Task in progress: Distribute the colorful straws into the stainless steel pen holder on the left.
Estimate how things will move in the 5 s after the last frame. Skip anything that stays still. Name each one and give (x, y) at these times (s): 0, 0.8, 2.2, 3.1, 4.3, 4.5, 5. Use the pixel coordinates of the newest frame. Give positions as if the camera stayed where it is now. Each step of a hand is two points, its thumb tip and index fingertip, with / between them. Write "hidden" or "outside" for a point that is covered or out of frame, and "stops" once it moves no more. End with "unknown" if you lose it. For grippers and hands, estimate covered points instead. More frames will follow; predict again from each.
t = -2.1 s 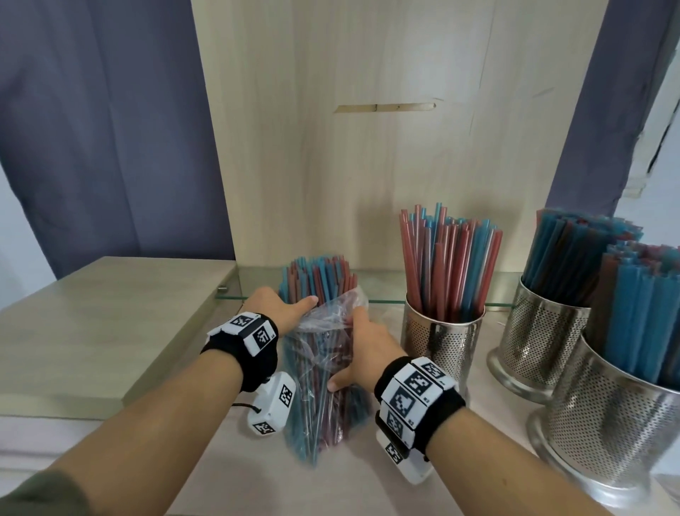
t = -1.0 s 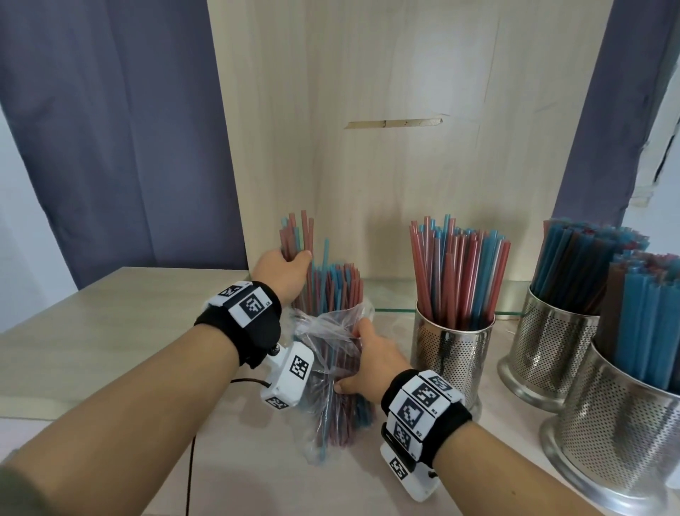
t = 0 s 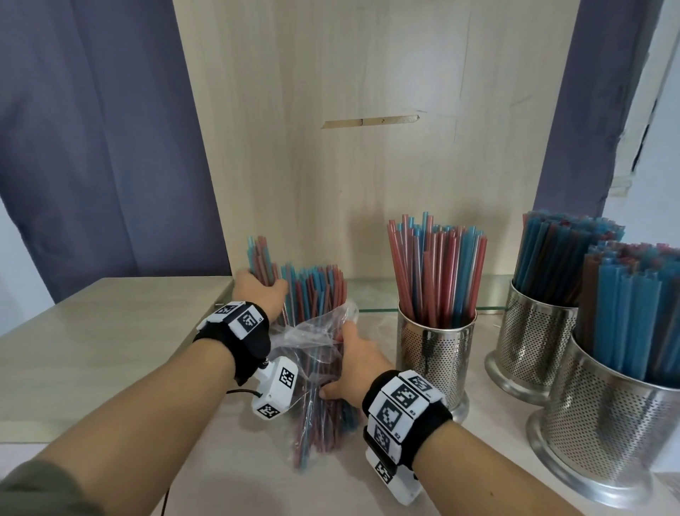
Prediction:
clear plastic straw bag: (317, 375) (314, 383) (322, 400) stops
bunch of mostly red straws: (271, 298) (207, 284) (239, 341) (241, 352) (288, 259) (292, 265) (296, 261)
bunch of red and blue straws: hidden hidden (327, 302) (491, 174) (455, 257) (454, 260) (443, 266)
left hand: (282, 280)/(256, 275) (218, 227)/(212, 224) (247, 291)/(241, 284) (253, 294)/(249, 295) (284, 188)/(281, 191) (285, 196)/(282, 200) (292, 190)/(291, 192)
right hand: (320, 393)/(336, 333) (334, 355)/(338, 325) (302, 274)/(311, 280) (490, 100)/(499, 106) (441, 217)/(444, 221) (440, 220)/(441, 222) (429, 258)/(484, 203)

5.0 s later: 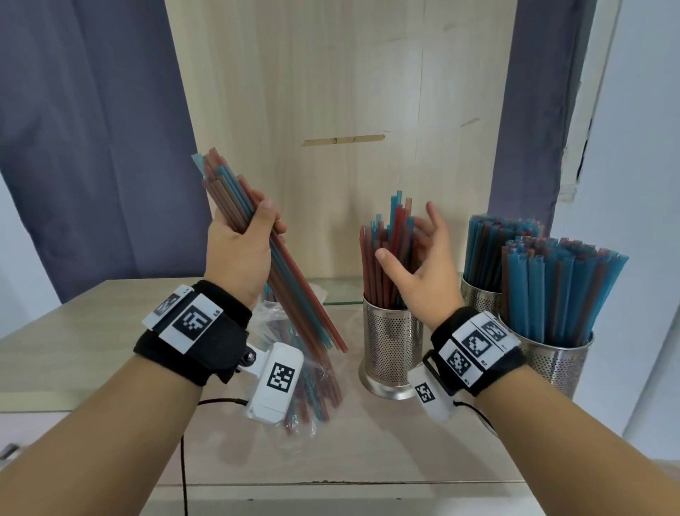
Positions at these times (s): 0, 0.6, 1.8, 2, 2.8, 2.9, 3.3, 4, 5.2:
bunch of mostly red straws: (270, 252) (303, 215) (363, 228) (359, 232) (370, 249) (370, 252) (373, 262) (381, 273) hidden
left hand: (266, 198)/(265, 200) (301, 163)/(299, 162) (385, 194)/(373, 199) (379, 206)/(366, 209) (388, 225)/(361, 156) (389, 224)/(370, 175) (386, 226)/(377, 183) (416, 266)/(400, 200) (308, 291)/(276, 249)
right hand: (379, 251)/(425, 207) (372, 332)/(403, 290) (366, 339)/(405, 296) (366, 339)/(405, 295) (365, 340)/(406, 293) (365, 341)/(406, 292) (367, 339)/(407, 292) stops

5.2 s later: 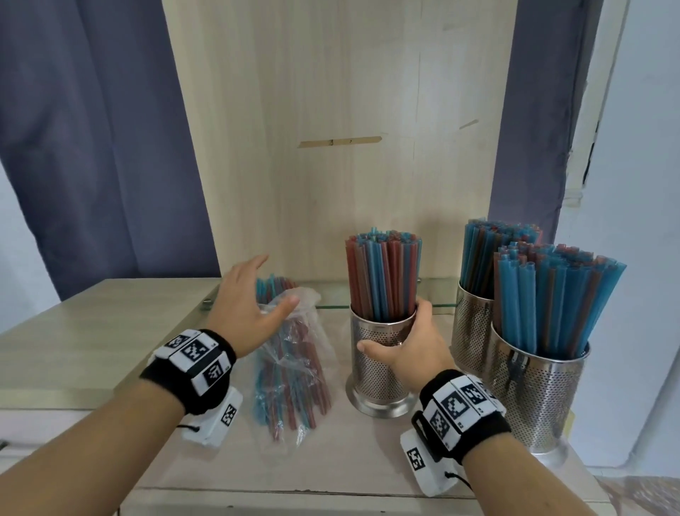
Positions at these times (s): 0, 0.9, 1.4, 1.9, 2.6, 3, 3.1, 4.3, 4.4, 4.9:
clear plastic straw bag: (291, 367) (276, 372) (285, 372) (280, 397) (280, 397) (280, 397) (280, 397) (243, 323) (244, 330) (228, 302)
small bunch of mostly blue straws: hidden hidden (270, 323) (263, 314) (251, 318) (246, 319) (242, 319) (235, 254) (235, 256) (206, 157)
bunch of mostly blue straws: hidden hidden hidden (298, 317) (292, 320) (285, 318) (285, 317) (403, 264) (415, 277) (442, 288)
left hand: (295, 295)/(265, 252) (270, 320)/(250, 320) (283, 310)/(270, 319) (276, 303)/(269, 301) (265, 310)/(257, 310) (262, 313)/(258, 306) (259, 313)/(253, 312) (245, 224)/(254, 235) (240, 219)/(253, 228) (208, 119)/(208, 127)
right hand: (359, 346)/(402, 298) (276, 370)/(292, 326) (288, 354)/(298, 328) (293, 289)/(308, 281) (278, 314)/(288, 323) (264, 312)/(260, 311) (265, 309)/(264, 306) (383, 210)/(386, 223) (396, 221)/(400, 233) (425, 232)/(425, 242)

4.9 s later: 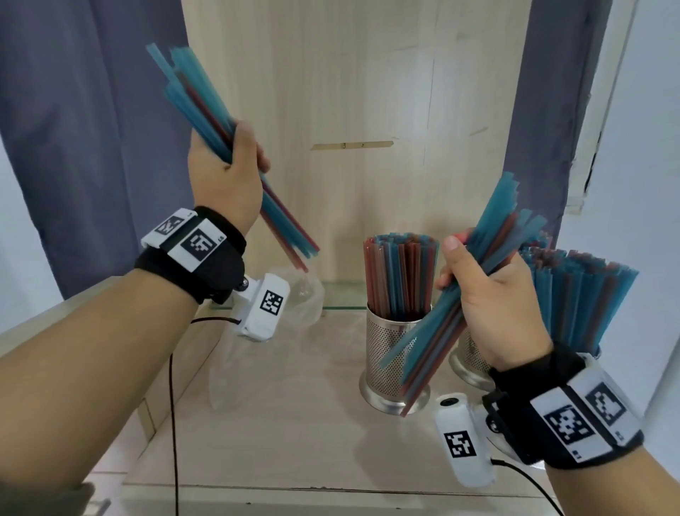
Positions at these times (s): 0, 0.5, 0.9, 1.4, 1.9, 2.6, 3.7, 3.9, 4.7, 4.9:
perforated steel holder with red and blue straws: (395, 360) (395, 360) (395, 360) (395, 360) (395, 360) (395, 360) (388, 347) (386, 348) (377, 365) (376, 365)
small bunch of mostly blue straws: (236, 157) (353, 204) (362, 220) (369, 252) (371, 254) (374, 274) hidden hidden hidden hidden
bunch of mostly blue straws: (465, 289) (520, 329) (537, 353) (533, 354) (510, 357) (480, 349) (509, 271) (532, 216) (426, 217) (422, 228)
left hand: (240, 121)/(240, 129) (360, 153)/(355, 168) (376, 181)/(363, 186) (386, 239)/(375, 239) (394, 254)/(360, 165) (404, 263)/(387, 213) (389, 328)/(353, 231) (398, 330)/(350, 241) (394, 344)/(351, 260) (394, 344)/(350, 259)
right hand: (450, 235)/(449, 245) (509, 266)/(507, 276) (516, 285)/(516, 298) (522, 293)/(520, 302) (500, 305)/(501, 314) (472, 306)/(472, 316) (495, 220)/(498, 232) (517, 169)/(520, 180) (414, 175)/(418, 183) (411, 186)/(414, 194)

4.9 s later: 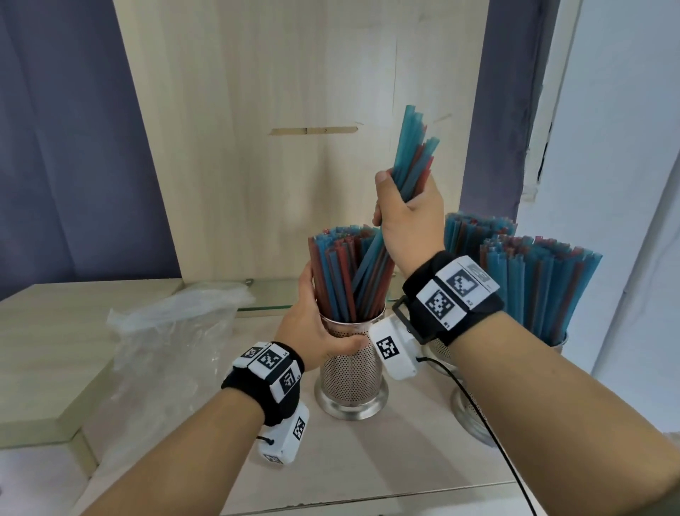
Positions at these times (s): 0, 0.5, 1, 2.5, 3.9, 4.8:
perforated steel holder with red and blue straws: (352, 367) (347, 369) (344, 370) (339, 374) (343, 374) (318, 404)
bunch of mostly blue straws: (395, 218) (384, 217) (382, 233) (354, 267) hidden hidden
left hand: (369, 342)/(318, 253) (370, 340)/(310, 258) (364, 342)/(313, 256) (361, 344)/(308, 257) (362, 345)/(310, 258) (340, 369)/(277, 278)
right hand: (383, 172)/(386, 181) (364, 172)/(370, 176) (365, 192)/(370, 198) (342, 211)/(339, 191) (369, 269)/(340, 221) (318, 309)/(328, 274)

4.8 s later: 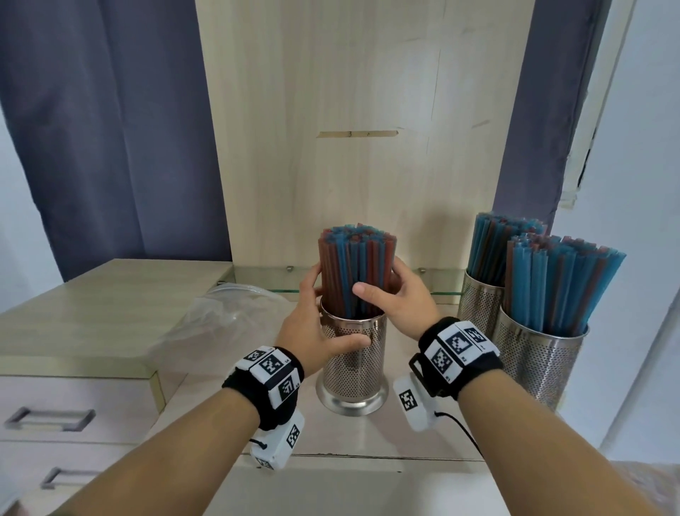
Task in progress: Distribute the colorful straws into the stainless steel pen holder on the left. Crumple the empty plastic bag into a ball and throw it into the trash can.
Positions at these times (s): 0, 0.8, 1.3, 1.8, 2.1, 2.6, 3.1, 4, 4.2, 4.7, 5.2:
clear plastic straw bag: (223, 330) (223, 330) (223, 330) (223, 330) (223, 330) (223, 330) (239, 347) (262, 371) (268, 374) stops
perforated steel holder with red and blue straws: (353, 362) (333, 342) (331, 340) (333, 338) (334, 333) (323, 328) (323, 328) (323, 328) (328, 334) stops
perforated steel holder with mostly blue straws: (539, 362) (539, 362) (539, 362) (539, 362) (539, 362) (539, 362) (539, 362) (539, 362) (539, 362) (539, 362) (431, 365)
small clear plastic wrapper: hidden hidden hidden (408, 374) (389, 389) (357, 322) (233, 307) (257, 366) (264, 372) (266, 376) (263, 378)
left hand: (372, 339)/(321, 259) (349, 322)/(309, 263) (347, 319)/(311, 264) (348, 316)/(310, 262) (351, 312)/(312, 259) (383, 404)/(362, 295) (244, 331)/(205, 281) (268, 414)/(254, 341) (275, 419)/(261, 347) (278, 420)/(257, 350) (279, 423)/(259, 355)
right hand: (356, 287)/(365, 259) (372, 328)/(370, 305) (374, 361)/(386, 340) (389, 376)/(386, 321) (402, 415)/(385, 383) (346, 360)/(372, 320) (263, 351)/(266, 294) (337, 300)/(352, 268) (329, 319)/(360, 271) (522, 314)/(623, 298) (411, 338)/(462, 294)

